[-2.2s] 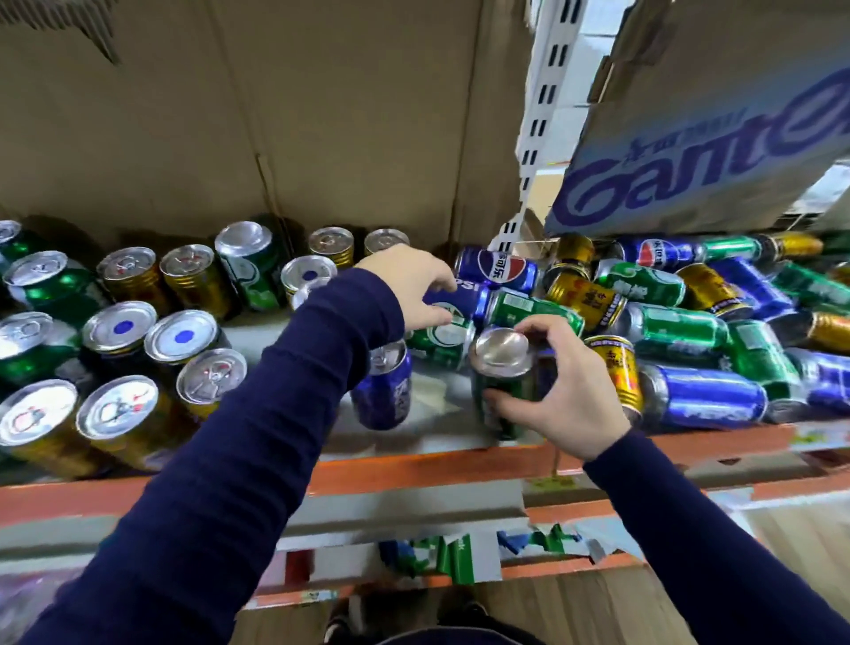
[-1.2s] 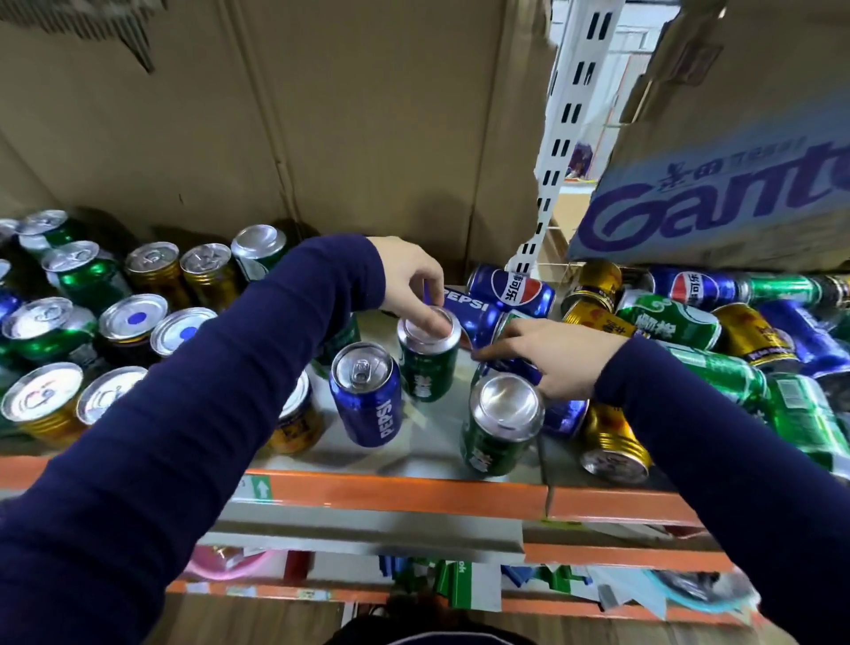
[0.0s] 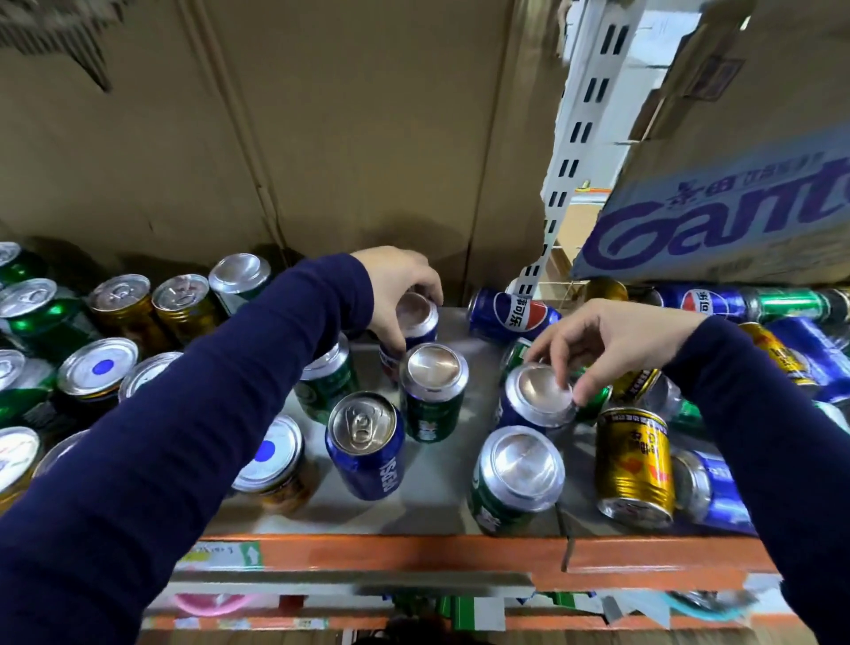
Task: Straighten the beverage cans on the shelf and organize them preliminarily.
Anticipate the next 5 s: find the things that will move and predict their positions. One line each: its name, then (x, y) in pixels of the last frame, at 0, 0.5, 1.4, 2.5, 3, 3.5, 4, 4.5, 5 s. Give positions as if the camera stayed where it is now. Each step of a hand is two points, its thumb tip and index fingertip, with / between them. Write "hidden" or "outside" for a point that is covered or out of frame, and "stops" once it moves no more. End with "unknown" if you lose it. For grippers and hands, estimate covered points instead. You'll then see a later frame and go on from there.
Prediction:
blue Pepsi can: (513, 315) (508, 314) (488, 291) stops
gold drink can: (634, 465) (634, 465) (634, 465) (678, 476) stops
green Sprite can: (558, 372) (558, 372) (558, 372) (589, 396) (557, 351) (565, 353) stops
gold drink can: (612, 353) (612, 353) (612, 353) (612, 353) (610, 356) (640, 378) (649, 370) stops
gold drink can: (606, 291) (606, 291) (606, 291) (606, 291) (606, 291) (606, 291) (604, 315) (584, 332) (588, 323)
green Sprite can: (691, 343) (691, 343) (691, 343) (691, 343) (691, 343) (681, 340) (670, 336) (675, 326) (673, 320)
left hand: (405, 355)/(438, 304) (433, 294)/(441, 268) (479, 312)/(490, 281) (598, 391)/(586, 357) (574, 361)/(540, 310) (624, 294)/(585, 282) (620, 332)/(574, 305) (610, 330)/(586, 290) (678, 296)/(648, 265)
right hand: (573, 404)/(560, 387) (521, 333)/(526, 308) (585, 347)/(573, 322) (707, 516)/(677, 437) (630, 401)/(635, 338) (644, 376)/(643, 345) (687, 354)/(686, 319) (685, 339)/(685, 297) (695, 340)/(710, 274)

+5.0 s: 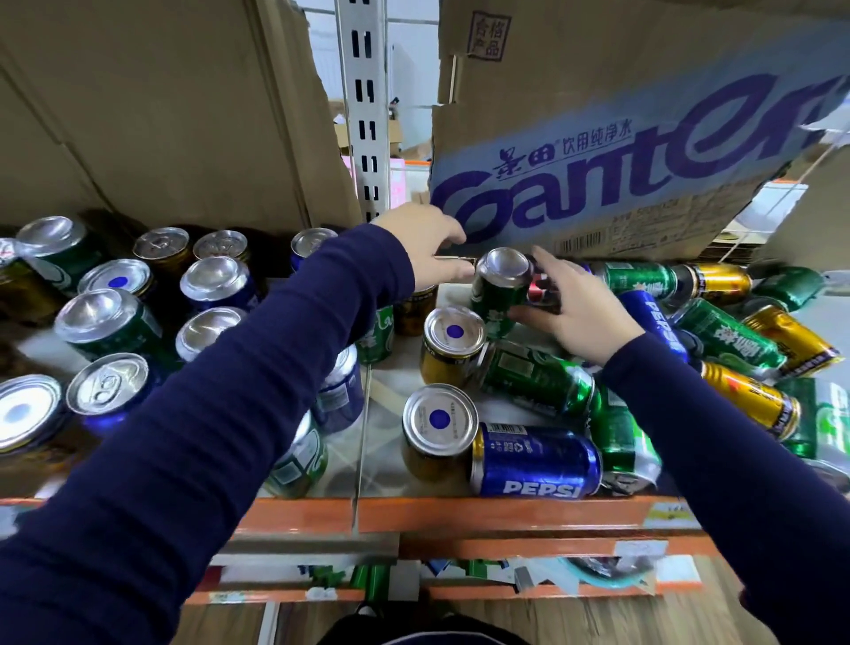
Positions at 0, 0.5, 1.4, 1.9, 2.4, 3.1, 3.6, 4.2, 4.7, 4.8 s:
green Sprite can: (538, 380) (544, 382) (528, 320) stops
blue Pepsi can: (535, 461) (535, 461) (530, 438) (517, 427) (545, 433) (592, 444) stops
green Sprite can: (622, 443) (622, 443) (622, 443) (622, 443) (647, 448) (646, 427) (637, 441) stops
blue Pepsi can: (739, 452) (739, 452) (739, 452) (739, 452) (698, 442) (731, 432) (732, 445) stops
blue Pepsi can: (653, 323) (653, 323) (653, 323) (653, 323) (653, 323) (653, 323) (653, 323) (681, 328) (698, 335) (698, 335)
gold drink can: (591, 330) (591, 330) (591, 330) (591, 330) (591, 330) (591, 330) (591, 330) (584, 354) (598, 338) (615, 332)
left hand: (474, 262)/(464, 233) (526, 444)/(511, 389) (545, 485)/(529, 399) (556, 457)/(530, 363) (652, 454)/(624, 406) (711, 463)/(667, 394) (754, 423)/(659, 384) (620, 341)/(580, 289) (619, 358)/(586, 289) (633, 360)/(605, 286)
right hand: (506, 309)/(533, 244) (552, 421)/(534, 343) (566, 353)/(567, 307) (621, 381)/(615, 353) (670, 453)/(678, 404) (749, 471)/(755, 396) (769, 345)/(731, 340) (691, 326)/(677, 290) (715, 281)/(690, 286) (715, 257)/(694, 263)

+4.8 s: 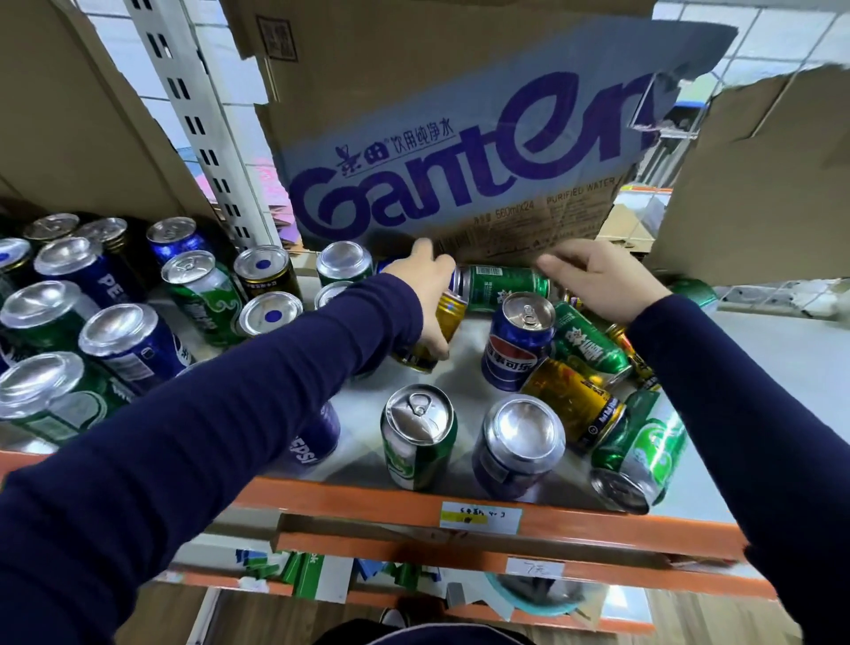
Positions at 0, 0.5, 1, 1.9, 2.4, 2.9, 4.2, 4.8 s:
gold drink can: (433, 328) (427, 351) (423, 343) stops
green Sprite can: (506, 287) (494, 289) (515, 274) (531, 271) stops
blue Pepsi can: (417, 280) (417, 280) (439, 283) (425, 274) stops
gold drink can: (632, 351) hidden hidden (647, 353) (654, 345) (703, 364) stops
gold drink can: (574, 403) (574, 403) (574, 403) (574, 403) (572, 406) (589, 420) (586, 438) (586, 438)
green Sprite can: (588, 343) (588, 343) (588, 343) (588, 343) (588, 343) (588, 343) (588, 343) (606, 362)
green Sprite can: (693, 294) (693, 294) (693, 294) (693, 294) (693, 294) (693, 294) (693, 294) (672, 307)
left hand: (452, 359)/(440, 284) (439, 381)/(432, 315) (434, 304)/(438, 260) (441, 268)/(404, 238) (618, 387)/(614, 350) (582, 444)/(608, 384) (700, 363)/(663, 332) (593, 377)/(621, 341)
right hand: (537, 258)/(533, 265) (514, 295)/(511, 263) (497, 277)/(515, 239) (625, 324)/(628, 304) (653, 378)/(667, 332) (712, 349)/(715, 335) (827, 424)/(764, 378) (691, 335)/(667, 279)

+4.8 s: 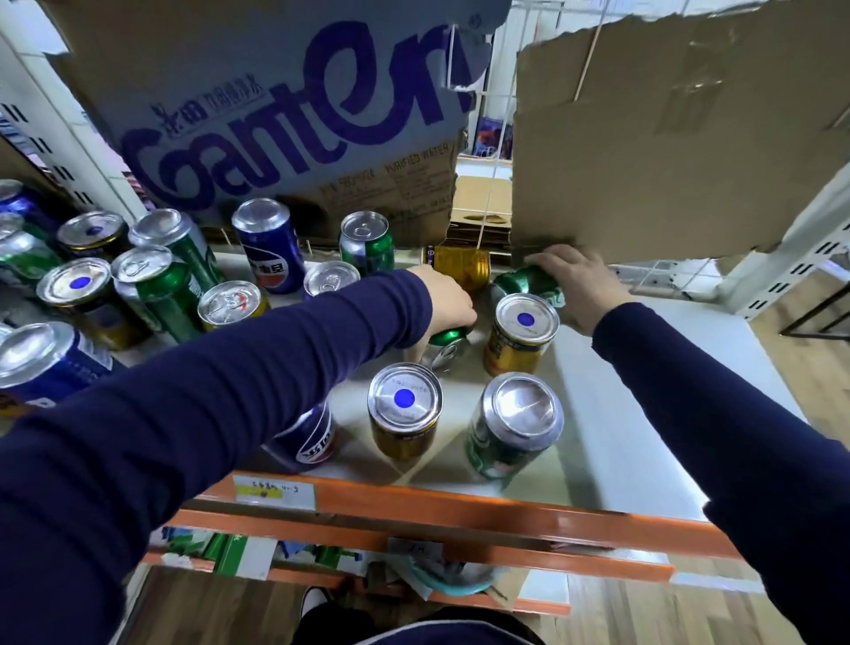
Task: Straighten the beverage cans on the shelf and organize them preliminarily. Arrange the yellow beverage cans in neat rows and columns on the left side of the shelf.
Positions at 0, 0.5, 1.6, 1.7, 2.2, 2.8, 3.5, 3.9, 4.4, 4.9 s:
green Sprite can: (446, 339) (432, 315) (426, 307) stops
green Sprite can: (531, 285) (543, 265) (515, 271) stops
gold drink can: (458, 267) (458, 267) (459, 245) (467, 247) (465, 254) stops
left hand: (423, 353)/(466, 318) (434, 336)/(443, 278) (379, 304)/(363, 237) (379, 304)/(362, 236) (374, 305)/(364, 246) outside/(2, 401) outside outside outside outside
right hand: (551, 314)/(530, 256) (527, 276)/(539, 233) (459, 269)/(462, 225) (458, 268)/(464, 220) (459, 239)/(465, 212) (89, 371)/(98, 330) outside outside outside outside

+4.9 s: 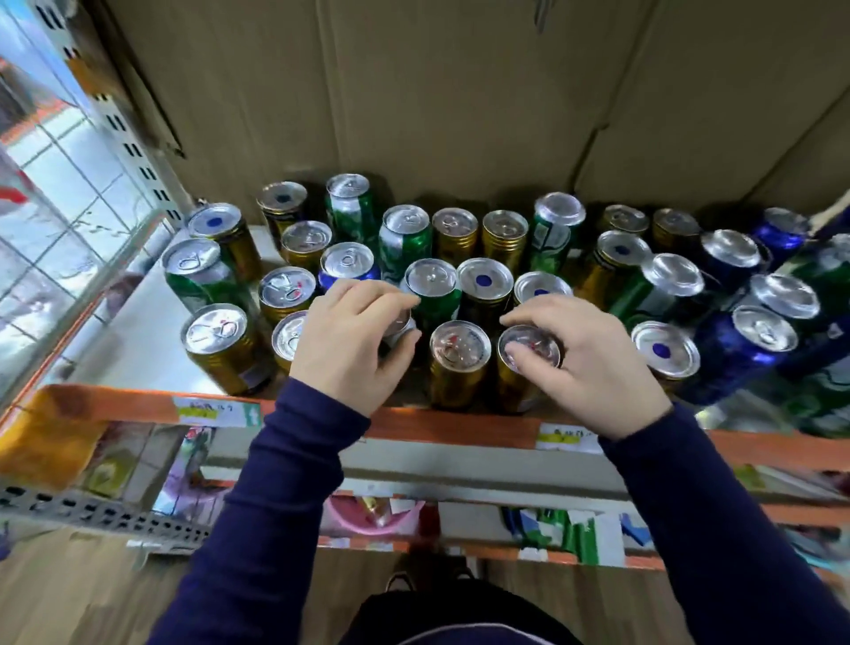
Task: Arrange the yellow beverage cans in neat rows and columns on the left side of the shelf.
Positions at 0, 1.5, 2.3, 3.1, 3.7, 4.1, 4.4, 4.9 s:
green Sprite can: (394, 332) (400, 272) outside outside outside outside outside outside
green Sprite can: (430, 293) (484, 232) outside outside outside outside outside hidden
left hand: (414, 326)/(413, 302) (445, 280)/(403, 202) outside outside outside outside/(791, 243) outside/(808, 261) (635, 326)/(589, 303)
right hand: (513, 343)/(505, 320) (464, 244)/(484, 177) outside outside outside outside outside (734, 307)/(706, 283)

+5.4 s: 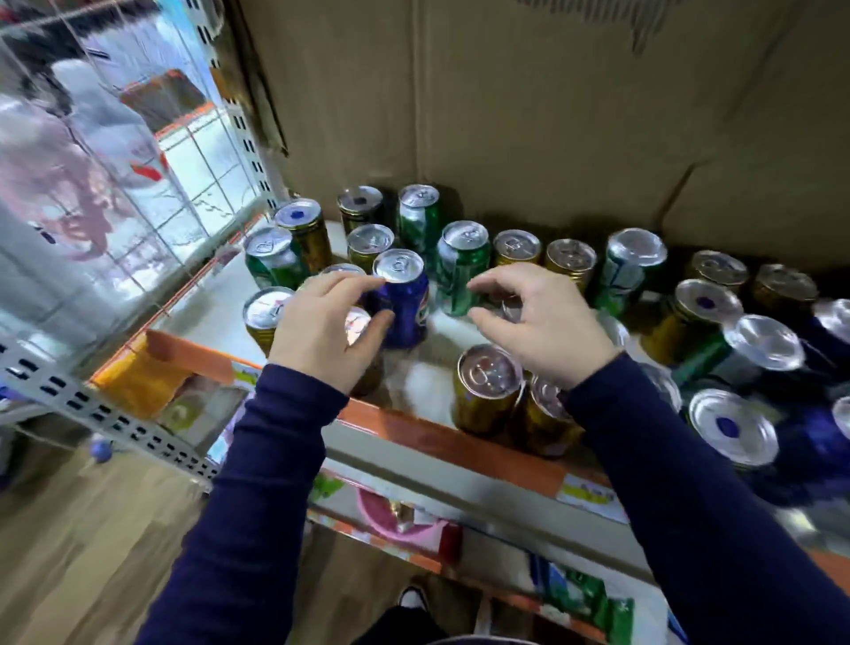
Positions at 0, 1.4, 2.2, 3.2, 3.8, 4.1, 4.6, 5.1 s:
gold drink can: (270, 318) (369, 351) (369, 357) hidden hidden hidden hidden hidden
gold drink can: (359, 348) (433, 367) (435, 376) hidden hidden hidden hidden hidden
green Sprite can: (276, 258) (276, 258) (280, 268) outside outside outside outside outside
green Sprite can: (462, 266) (462, 266) (460, 266) outside outside outside outside hidden
left hand: (381, 309)/(375, 285) (378, 365)/(374, 310) (311, 267)/(267, 231) outside outside outside outside outside
right hand: (464, 313)/(459, 289) (395, 393)/(424, 329) (447, 279)/(473, 225) outside outside outside outside outside

